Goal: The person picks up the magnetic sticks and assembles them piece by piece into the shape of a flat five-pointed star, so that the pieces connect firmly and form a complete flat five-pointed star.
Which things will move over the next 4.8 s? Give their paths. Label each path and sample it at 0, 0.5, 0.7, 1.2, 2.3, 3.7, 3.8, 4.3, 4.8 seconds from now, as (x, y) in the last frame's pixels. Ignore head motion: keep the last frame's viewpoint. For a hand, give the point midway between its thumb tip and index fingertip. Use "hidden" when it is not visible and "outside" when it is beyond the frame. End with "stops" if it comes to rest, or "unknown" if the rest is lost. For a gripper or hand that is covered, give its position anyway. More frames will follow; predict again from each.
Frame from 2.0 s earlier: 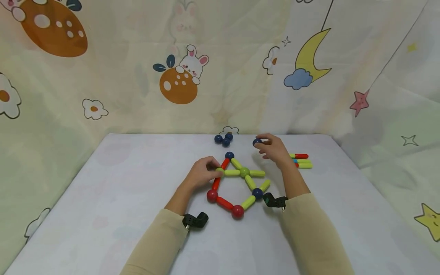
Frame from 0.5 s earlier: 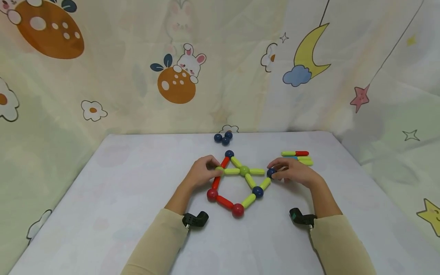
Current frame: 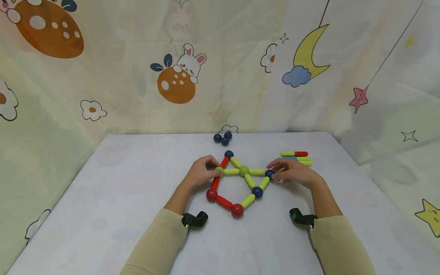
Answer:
dark blue magnetic ball: (269, 174) (269, 174) (268, 174) (267, 171) (254, 159) (237, 155) stops
left hand: (222, 171) (222, 170) (222, 171) (220, 169) (215, 159) (229, 170) stops
right hand: (272, 174) (268, 174) (268, 174) (267, 168) (262, 178) (255, 173) (256, 172) (285, 160) (297, 164)

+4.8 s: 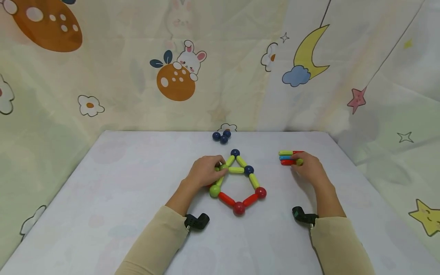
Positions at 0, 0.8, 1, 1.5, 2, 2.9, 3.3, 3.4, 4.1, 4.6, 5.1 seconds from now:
red magnetic stick: (288, 163) (283, 157) (277, 159) (264, 169) (260, 171) stops
lime green magnetic stick: (300, 162) (298, 163) (298, 163) (296, 163) (296, 163) (296, 163) (296, 164) (294, 165) (290, 160) (284, 163) (275, 176)
right hand: (295, 163) (286, 160) (279, 162) (266, 172) (263, 175) (292, 158) (300, 164) (298, 167) (293, 162) (287, 165) (279, 178)

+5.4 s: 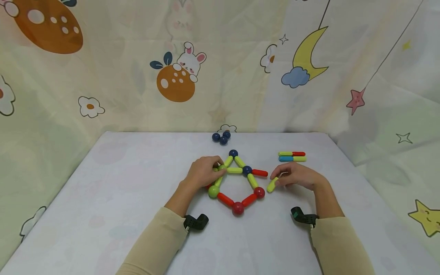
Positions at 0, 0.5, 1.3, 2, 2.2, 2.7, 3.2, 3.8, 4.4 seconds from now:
dark blue magnetic ball: (223, 141) (223, 141) (223, 141) (223, 141) (223, 141) (223, 141) (224, 140) (226, 143) (231, 136)
right hand: (276, 182) (272, 181) (274, 171) (254, 142) (246, 140) (232, 139) (226, 139) (227, 142) (232, 134)

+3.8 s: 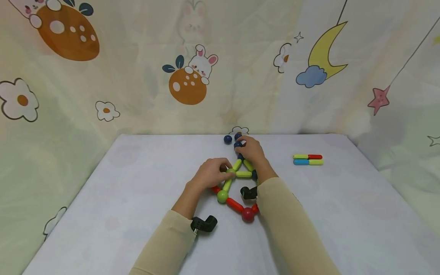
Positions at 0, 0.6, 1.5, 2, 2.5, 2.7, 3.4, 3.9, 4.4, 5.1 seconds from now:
dark blue magnetic ball: (238, 146) (243, 138) (261, 145) (275, 153) (287, 172) (289, 175) (286, 181) (285, 180) (284, 180) (282, 174)
right hand: (238, 145) (244, 136) (262, 144) (276, 152) (288, 171) (290, 175) (289, 180) (288, 181) (288, 179) (285, 174)

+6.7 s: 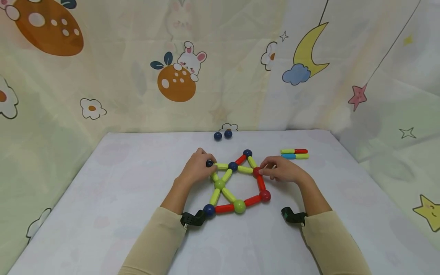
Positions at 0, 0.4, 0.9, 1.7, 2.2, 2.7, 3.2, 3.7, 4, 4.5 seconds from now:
red magnetic stick: (241, 160) (237, 160) (234, 159) (231, 159) stops
lime green magnetic stick: (252, 162) (249, 161) (245, 159) (242, 159) stops
dark blue magnetic ball: (247, 154) (243, 152) (238, 151) (235, 151) stops
light blue magnetic stick: (288, 156) (288, 156) (288, 156) (288, 156) (288, 159) (285, 158) (279, 154) (264, 165) (262, 167) (260, 167)
left hand: (217, 166) (216, 169) (223, 170) (226, 168) stops
right hand: (262, 172) (261, 169) (257, 167) (290, 157) (292, 159) (289, 160) (283, 156) (267, 167) (264, 170) (264, 170)

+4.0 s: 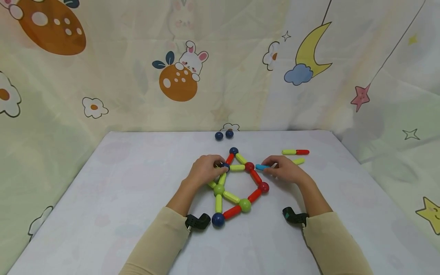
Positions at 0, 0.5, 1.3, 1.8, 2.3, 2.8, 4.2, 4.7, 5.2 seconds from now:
lime green magnetic stick: (298, 161) (298, 161) (298, 162) (298, 162) (293, 163) (288, 162) (271, 181) (269, 179) (269, 178)
right hand: (265, 170) (265, 170) (283, 158) (300, 162) (297, 164) (292, 163) (275, 176) (273, 173) (272, 156)

